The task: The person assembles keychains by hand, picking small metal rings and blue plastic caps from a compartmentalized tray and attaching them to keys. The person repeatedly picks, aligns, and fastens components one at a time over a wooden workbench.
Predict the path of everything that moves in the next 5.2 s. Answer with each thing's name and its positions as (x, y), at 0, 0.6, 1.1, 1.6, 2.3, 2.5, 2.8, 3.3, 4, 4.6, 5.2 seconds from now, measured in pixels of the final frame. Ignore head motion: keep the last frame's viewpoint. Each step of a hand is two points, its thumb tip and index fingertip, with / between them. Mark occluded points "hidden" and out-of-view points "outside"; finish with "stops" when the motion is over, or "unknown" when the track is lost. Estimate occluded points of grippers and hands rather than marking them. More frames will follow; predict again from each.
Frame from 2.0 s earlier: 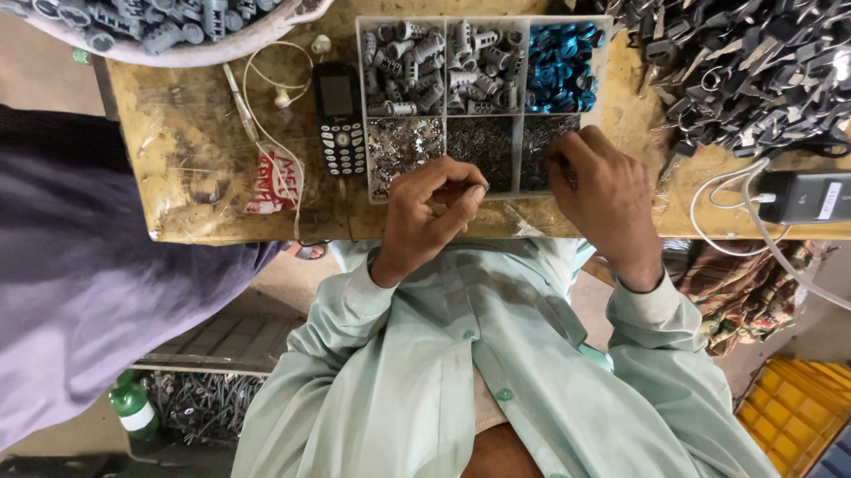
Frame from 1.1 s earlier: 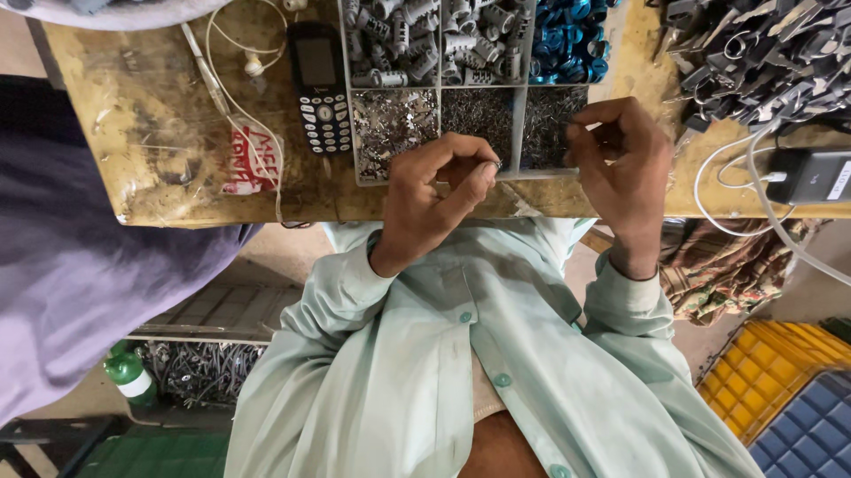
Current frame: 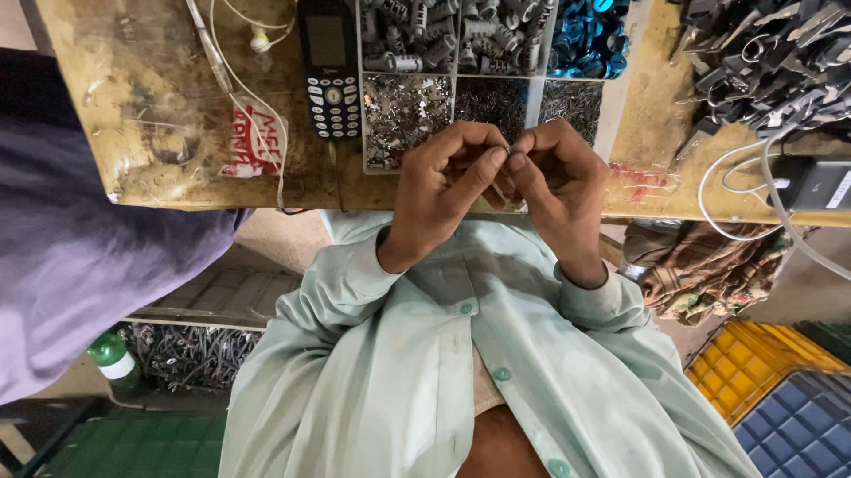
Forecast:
grey lock cylinder: hidden hidden hidden hidden hidden hidden (519, 143) (509, 158) (513, 140) (464, 172) hidden
small metal plate: (508, 150) (504, 147) (503, 146) (500, 149) (500, 177) (505, 169) (501, 156) hidden hidden hidden hidden
left hand: (497, 153)/(505, 146) (494, 152)/(497, 145) (490, 150)/(496, 144) (489, 149)/(493, 142) (493, 176)/(496, 177) (496, 172)/(501, 172) (491, 158)/(495, 156) (500, 164)/(485, 167) (512, 158)/(508, 139) (507, 176)/(516, 164) (511, 183)/(525, 170)
right hand: (516, 157)/(522, 153) (514, 150)/(513, 149) (510, 156)/(510, 154) (512, 158)/(513, 153) (533, 91)/(538, 80) outside (508, 162)/(510, 130) (526, 150)/(513, 136) (528, 152)/(519, 118) (606, 31)/(628, 9) (622, 2)/outside

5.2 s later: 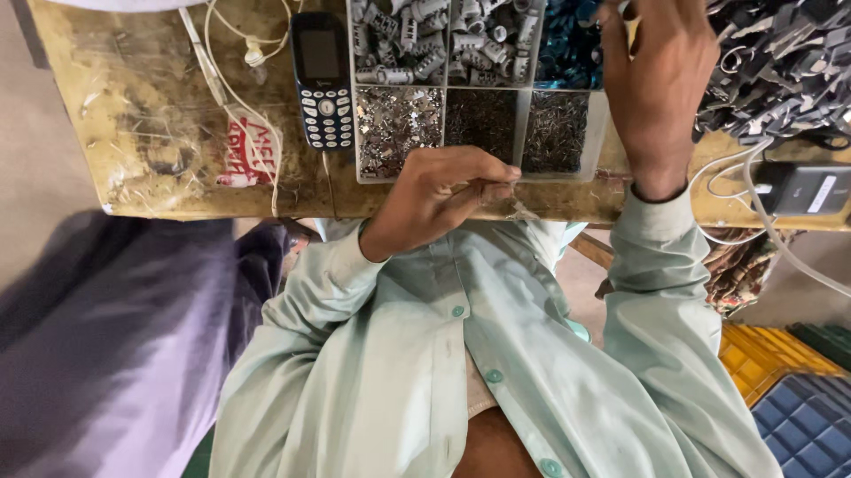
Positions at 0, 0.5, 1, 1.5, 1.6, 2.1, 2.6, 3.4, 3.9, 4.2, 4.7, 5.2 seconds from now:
grey lock cylinder: hidden hidden (513, 160) hidden hidden hidden hidden (645, 73) (632, 67) stops
blue cap: hidden (603, 78) (533, 157) (517, 175) (514, 179) (511, 177) (516, 171) (585, 119) (632, 83) stops
small metal plate: hidden hidden hidden hidden hidden hidden hidden hidden hidden (415, 146) (501, 152) (493, 152)
left hand: (502, 185)/(516, 173) (492, 176)/(505, 159) (501, 189)/(508, 176) (499, 185)/(524, 159) (508, 186)/(522, 154) (513, 186)/(516, 156) (513, 176)/(520, 151) (419, 139)/(410, 119) (396, 145)/(390, 135) (412, 156)/(404, 131) (490, 160)/(492, 141) (480, 153)/(478, 137)
right hand: (604, 12)/(621, 7) (614, 74)/(596, 67) (544, 158)/(545, 148) (525, 182)/(534, 151) (524, 179)/(535, 157) (660, 26)/outside (620, 127)/(619, 127) (648, 130)/(672, 95) (476, 125)/(479, 112) (479, 141)/(488, 129) (527, 154)/(514, 154) (514, 151)/(495, 152)

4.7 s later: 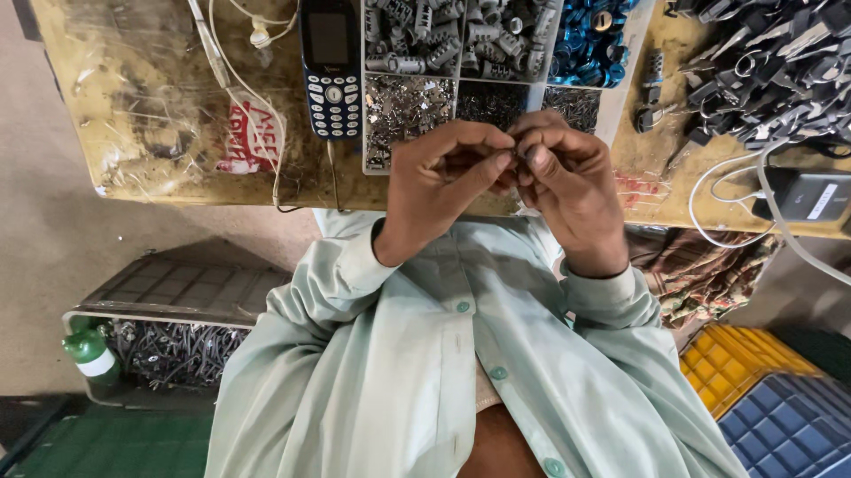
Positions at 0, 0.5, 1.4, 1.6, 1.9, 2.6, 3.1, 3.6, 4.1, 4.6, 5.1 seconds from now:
grey lock cylinder: hidden hidden hidden hidden hidden hidden hidden outside (515, 151) (500, 153) (501, 157)
small metal plate: (513, 150) (505, 150) (509, 160) (517, 162) (518, 163) (513, 154) (513, 178) (503, 171) (506, 158) hidden hidden
left hand: (501, 159)/(504, 139) (491, 151)/(490, 134) (502, 165)/(504, 151) (511, 168)/(514, 158) (512, 165)/(513, 157) (504, 157)/(512, 152) (504, 185)/(514, 183) (496, 171)/(498, 175) (501, 160)/(499, 161) (487, 155)/(485, 147) (497, 169)/(502, 142)
right hand: (539, 153)/(525, 153) (527, 150)/(506, 150) (572, 139)/(580, 130) (578, 146)/(585, 137) (600, 135)/(599, 140) (526, 162)/(531, 157) (515, 182)/(528, 171) outside (537, 138)/(518, 125) (525, 162)/(508, 141) (496, 182)/(510, 143)

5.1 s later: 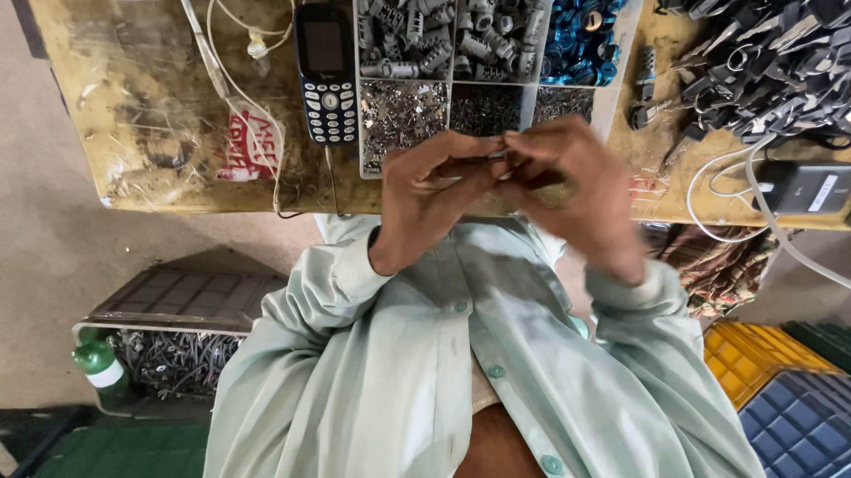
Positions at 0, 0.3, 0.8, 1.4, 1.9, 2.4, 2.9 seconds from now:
grey lock cylinder: (646, 64) (646, 64) (646, 64) (646, 64) (646, 64) (663, 77) (628, 94)
black-headed keys on a ring: (640, 110) (640, 110) (640, 110) (640, 110) (640, 110) (630, 103) (632, 134)
grey lock cylinder: (497, 155) (475, 186) (518, 150) hidden hidden hidden hidden
blue cap: hidden (590, 11) (539, 147) (517, 177) (514, 173) stops
left hand: (494, 168)/(498, 140) (508, 188)/(520, 173) (503, 177)/(515, 157) (498, 191)/(507, 179) (505, 184)/(517, 158) (502, 172)/(527, 145) (507, 176)/(523, 155)
right hand: (493, 180)/(506, 141) (601, 7)/(606, 5) (564, 150)/(541, 124) (531, 180)/(535, 154) (686, 121)/(685, 85) (629, 127)/(648, 114) (622, 142)/(650, 124)

